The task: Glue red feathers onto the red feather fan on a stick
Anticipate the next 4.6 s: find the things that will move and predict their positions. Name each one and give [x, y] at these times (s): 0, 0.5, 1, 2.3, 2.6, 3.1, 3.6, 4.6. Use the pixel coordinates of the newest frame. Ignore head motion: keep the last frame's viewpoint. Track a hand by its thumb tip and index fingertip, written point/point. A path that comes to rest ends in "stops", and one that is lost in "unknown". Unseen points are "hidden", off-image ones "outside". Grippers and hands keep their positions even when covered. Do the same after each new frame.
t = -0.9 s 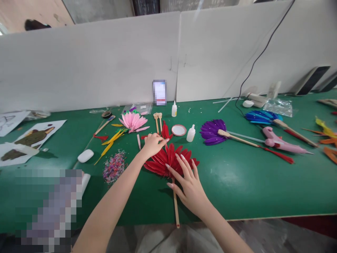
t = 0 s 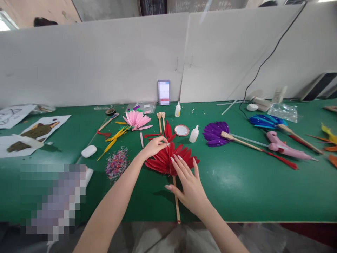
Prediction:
left hand: [169, 145]/[168, 145] [168, 149]/[170, 146] [173, 148]/[172, 149] [181, 145]/[178, 148] [184, 149]/[180, 150] [188, 143]/[184, 149] unknown

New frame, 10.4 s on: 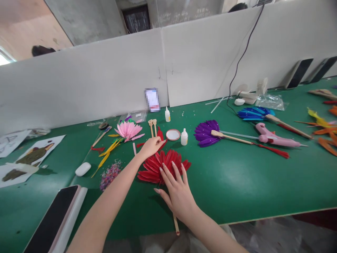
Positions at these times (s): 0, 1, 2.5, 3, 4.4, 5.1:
red feather: [162, 145] [162, 145] [162, 145] [153, 142] [178, 124] [179, 130]
left hand: [166, 141]/[160, 146] [159, 150]/[157, 150] [159, 150]/[152, 153] [155, 146]/[152, 152] [150, 129]/[152, 122] [146, 131]/[156, 132]
right hand: [158, 190]/[160, 169] [169, 180]/[165, 167] [175, 160]/[172, 148] [158, 123]/[163, 136] [165, 117]/[168, 143] [163, 125]/[164, 155]

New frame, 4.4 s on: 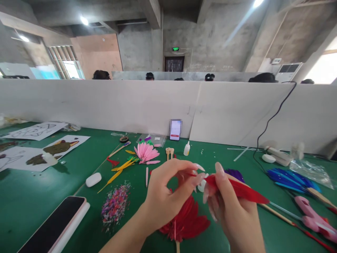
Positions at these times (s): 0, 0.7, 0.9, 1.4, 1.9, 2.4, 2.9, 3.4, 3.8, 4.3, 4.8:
left hand: [196, 176]/[201, 171] [191, 177]/[201, 181] [187, 175]/[200, 181] [192, 176]/[200, 180] [193, 178]/[200, 181] [189, 176]/[199, 182] [193, 179]/[201, 181] [193, 180]/[201, 181] [191, 178]/[201, 183] [196, 176]/[199, 177] [188, 178]/[198, 183]
right hand: [214, 169]/[210, 198] [214, 181]/[208, 214] [214, 179]/[206, 211] [215, 180]/[211, 209] [216, 183]/[217, 213] [213, 184]/[213, 213] [217, 182]/[213, 213] [217, 184]/[213, 215] [216, 188]/[207, 212] [217, 188]/[206, 205] [215, 191]/[212, 226]

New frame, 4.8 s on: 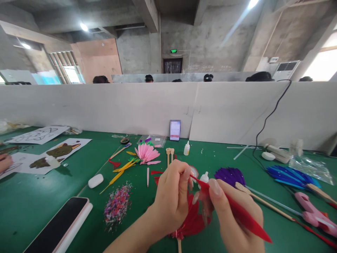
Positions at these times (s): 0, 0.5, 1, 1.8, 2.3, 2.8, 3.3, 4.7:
red feather: [234, 206] [237, 200] [235, 197] [232, 193] [221, 184] [235, 186] [228, 187] [235, 192]
left hand: [186, 174]/[195, 178] [192, 177]/[198, 175] [187, 176]/[198, 179] [188, 176]/[198, 178] [183, 169]/[190, 179] [190, 173]/[194, 178] [184, 167]/[190, 178] [190, 169]/[192, 166]
right hand: [210, 183]/[208, 217] [211, 174]/[211, 208] [209, 177]/[208, 211] [214, 174]/[211, 210] [199, 195]/[201, 189] [209, 179]/[203, 177] [204, 177]/[195, 172] [207, 178]/[204, 173]

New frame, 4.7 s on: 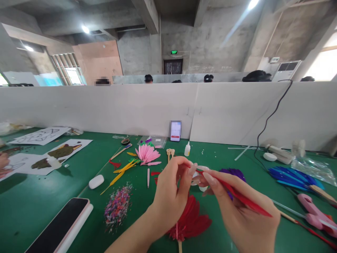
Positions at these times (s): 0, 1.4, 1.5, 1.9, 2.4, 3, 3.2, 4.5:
red feather: [236, 193] [230, 183] [231, 183] [232, 183] [234, 183] [236, 185] [233, 183] [223, 184]
left hand: [190, 170]/[193, 168] [184, 166]/[190, 178] [186, 167]/[191, 177] [188, 168]/[192, 178] [190, 170]/[193, 176] [190, 171]/[194, 176] [187, 169]/[193, 181] [179, 165]/[186, 163]

